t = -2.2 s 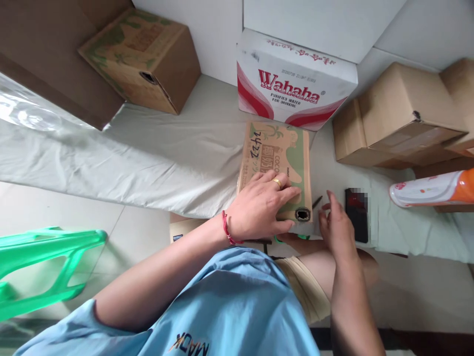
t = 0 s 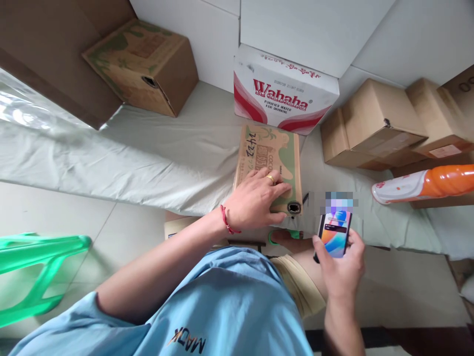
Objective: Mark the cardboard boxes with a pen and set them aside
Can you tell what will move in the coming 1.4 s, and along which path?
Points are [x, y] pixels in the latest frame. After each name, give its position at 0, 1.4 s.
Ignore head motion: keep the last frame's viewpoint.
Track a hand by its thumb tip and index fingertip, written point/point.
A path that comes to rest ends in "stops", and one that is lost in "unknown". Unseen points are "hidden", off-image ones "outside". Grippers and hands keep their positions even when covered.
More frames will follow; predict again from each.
black smartphone: [335, 228] [341, 215]
left hand: [284, 213]/[287, 193] [229, 171]/[242, 178]
right hand: [310, 239]/[342, 230] [291, 220]/[293, 194]

